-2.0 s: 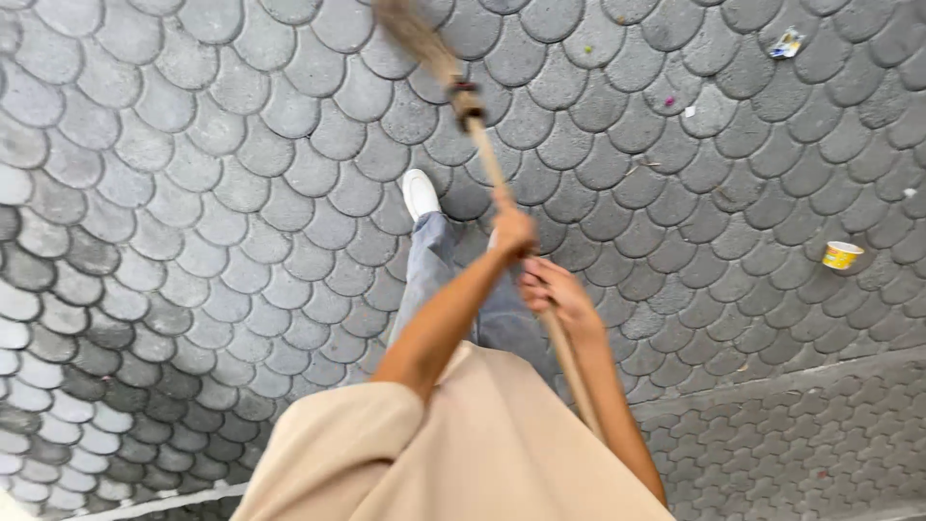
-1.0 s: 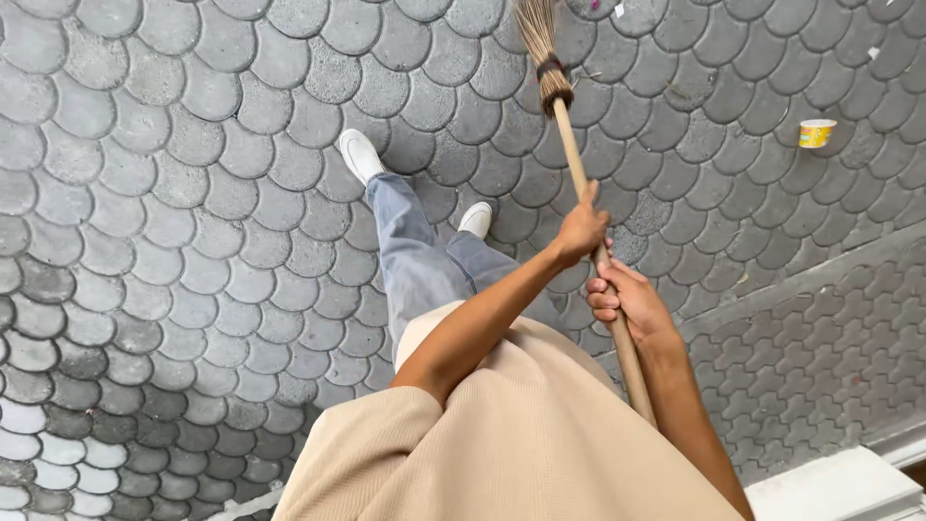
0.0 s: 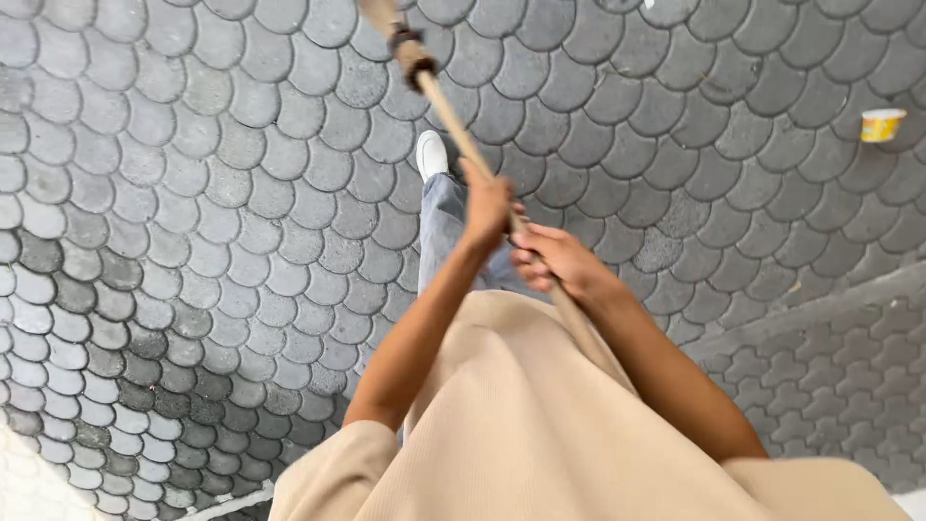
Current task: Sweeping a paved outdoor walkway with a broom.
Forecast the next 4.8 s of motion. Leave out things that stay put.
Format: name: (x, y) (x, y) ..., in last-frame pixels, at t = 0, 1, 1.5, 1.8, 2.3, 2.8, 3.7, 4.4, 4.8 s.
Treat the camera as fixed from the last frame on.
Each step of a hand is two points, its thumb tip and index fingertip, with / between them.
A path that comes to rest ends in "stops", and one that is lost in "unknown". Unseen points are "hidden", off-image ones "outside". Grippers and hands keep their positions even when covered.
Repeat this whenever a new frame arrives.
wooden-handled straw broom: (470, 152) (288, 1) outside outside outside outside outside outside outside
left hand: (499, 180)/(459, 162) (353, 52)/(310, 35) (566, 28)/(540, 7) outside outside outside outside outside outside
right hand: (518, 238)/(513, 232) (351, 69)/(348, 72) (540, 40)/(546, 42) outside outside outside outside outside outside

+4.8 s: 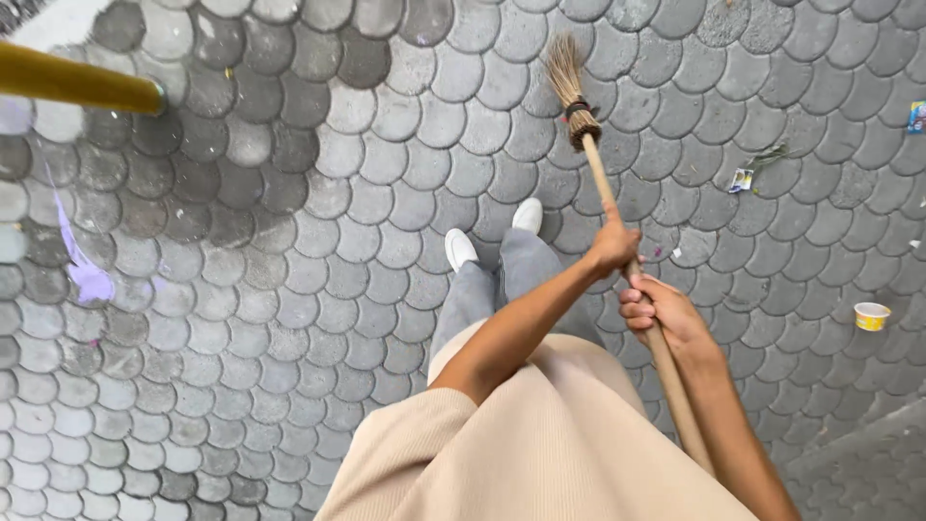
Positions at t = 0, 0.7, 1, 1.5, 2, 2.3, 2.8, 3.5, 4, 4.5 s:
wooden-handled straw broom: (609, 207) (612, 114) (728, 126) (671, 79) outside outside outside outside outside outside
left hand: (641, 238)/(608, 202) (630, 149)/(594, 127) (694, 140)/(683, 128) outside (562, 29)/(559, 20) (538, 20)/(530, 21) outside outside outside outside
right hand: (634, 276)/(637, 276) (649, 175)/(643, 176) (724, 179)/(714, 181) (645, 116)/(640, 124) outside outside outside outside outside outside

